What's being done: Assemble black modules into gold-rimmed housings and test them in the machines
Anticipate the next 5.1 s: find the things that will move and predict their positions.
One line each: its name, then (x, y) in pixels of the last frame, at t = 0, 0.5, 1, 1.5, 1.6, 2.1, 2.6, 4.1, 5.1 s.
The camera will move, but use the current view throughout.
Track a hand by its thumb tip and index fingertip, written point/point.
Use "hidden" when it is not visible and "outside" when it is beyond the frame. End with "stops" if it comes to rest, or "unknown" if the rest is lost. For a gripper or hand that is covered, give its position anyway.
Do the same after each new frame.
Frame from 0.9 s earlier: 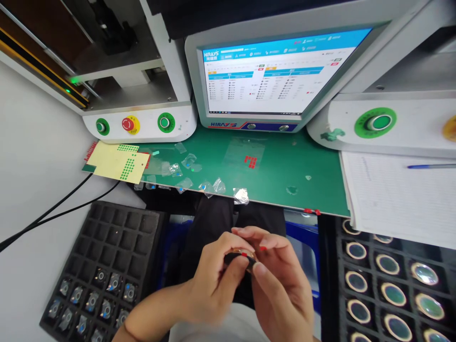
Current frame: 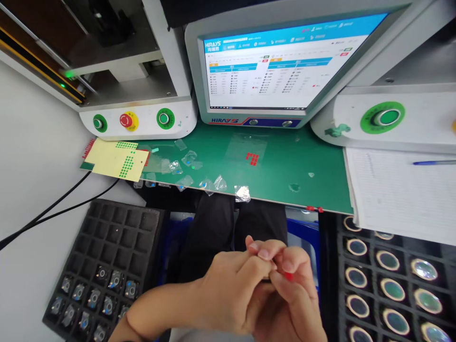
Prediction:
gold-rimmed watch housing with black back: (266, 278) (271, 268) (248, 230) (218, 154) (215, 156) stops
gold-rimmed watch housing with black back: (102, 273) (102, 273) (102, 273) hidden hidden hidden (97, 288) (231, 302) (243, 268)
left hand: (271, 286)/(286, 277) (272, 274)/(284, 272) (253, 228)/(258, 231) (222, 151)/(217, 148) (218, 153)/(218, 150) (124, 207)/(130, 206) (105, 277)/(101, 275) outside/(246, 289) (241, 276)/(248, 252)
right hand: (269, 266)/(281, 273) (283, 264)/(283, 250) (268, 232)/(269, 225) (297, 225)/(289, 228) (284, 226)/(277, 228) (261, 229)/(260, 234) (255, 227)/(259, 231) (238, 300)/(216, 248) (268, 280)/(258, 285)

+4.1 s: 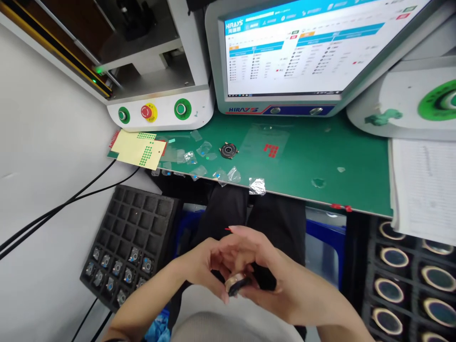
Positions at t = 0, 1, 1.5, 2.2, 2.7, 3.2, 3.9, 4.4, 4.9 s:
gold-rimmed watch housing with black back: (237, 283) (251, 254) (254, 256) (256, 235) (252, 232) (247, 237) (265, 253) (278, 278) (274, 268)
left hand: (232, 330)/(253, 274) (248, 259)/(257, 237) (253, 259)/(260, 237) (253, 239)/(270, 219) (262, 220)/(267, 230) (267, 238)/(264, 243) (286, 258)/(304, 267) (291, 278)/(340, 271) (310, 277)/(326, 281)
right hand: (244, 282)/(225, 231) (276, 265)/(265, 268) (271, 264)/(265, 268) (271, 228)/(262, 216) (277, 234)/(278, 226) (279, 239)/(255, 217) (303, 257)/(288, 232) (311, 267)/(319, 262) (328, 262)/(306, 247)

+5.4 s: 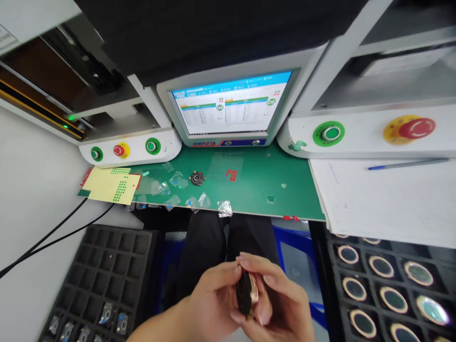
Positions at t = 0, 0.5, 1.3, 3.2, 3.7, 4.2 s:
gold-rimmed watch housing with black back: (197, 178) (196, 176) (196, 178) (213, 168) stops
gold-rimmed watch housing with black back: (247, 293) (280, 240) (284, 233) (239, 165) stops
gold-rimmed watch housing with black back: hidden (408, 9) (408, 9) hidden hidden (304, 182)
left hand: (239, 265)/(256, 303) (193, 183)/(198, 171) (191, 183)/(198, 176) unknown
right hand: (238, 311)/(268, 281) (273, 242)/(299, 241) (273, 238)/(301, 233) unknown

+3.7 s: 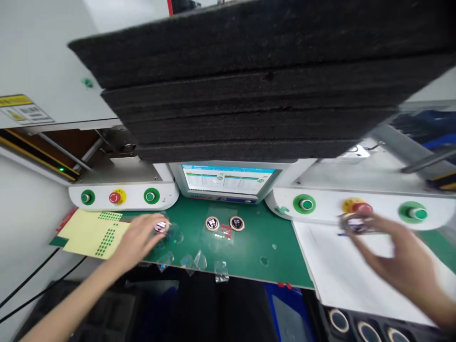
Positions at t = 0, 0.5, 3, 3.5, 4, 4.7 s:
gold-rimmed watch housing with black back: (162, 226) hidden (188, 230) stops
left hand: (160, 225)/(166, 218) (200, 237)/(199, 224) unknown

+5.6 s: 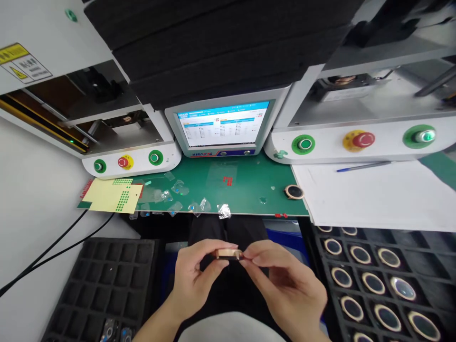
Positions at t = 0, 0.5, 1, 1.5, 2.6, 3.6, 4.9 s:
gold-rimmed watch housing with black back: (228, 254) (235, 272) (232, 266) (229, 262) (210, 235) (221, 249) hidden
clear protective film: hidden hidden hidden hidden (225, 235) (222, 245) hidden
left hand: (226, 256)/(235, 248) (236, 275)/(244, 265) (230, 267)/(240, 258) (225, 260)/(235, 246) (214, 231)/(213, 232) (222, 241)/(226, 247) (263, 239)/(260, 243)
right hand: (244, 259)/(251, 265) (255, 280)/(260, 296) (250, 273)/(252, 276) (245, 263)/(250, 259) (227, 236)/(229, 251) (223, 251)/(233, 270) (371, 215)/(383, 215)

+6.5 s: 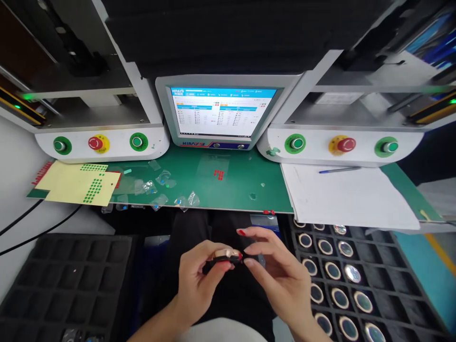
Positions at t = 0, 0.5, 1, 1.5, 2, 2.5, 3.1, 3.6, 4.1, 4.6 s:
gold-rimmed watch housing with black back: (227, 257) (235, 270) (237, 279) (232, 287) (225, 269) (154, 224) (164, 224) (184, 247) (193, 237) (195, 235)
clear protective film with blue dot: hidden hidden hidden hidden hidden hidden hidden (206, 228) (215, 251) (203, 250)
left hand: (229, 257)/(236, 255) (234, 272)/(241, 262) (237, 280)/(243, 268) (230, 288)/(237, 281) (223, 272)/(230, 258) (147, 221)/(152, 218) (155, 223)/(159, 220) (177, 243)/(185, 241) (199, 238)/(201, 239) (187, 232)/(197, 229)
right hand: (247, 256)/(246, 255) (250, 265)/(249, 273) (252, 274)/(252, 279) (246, 284)/(242, 293) (241, 264)/(236, 271) (207, 238)/(205, 229) (194, 237)/(191, 227) (213, 231)/(211, 236) (222, 248)/(223, 257) (212, 251)/(210, 254)

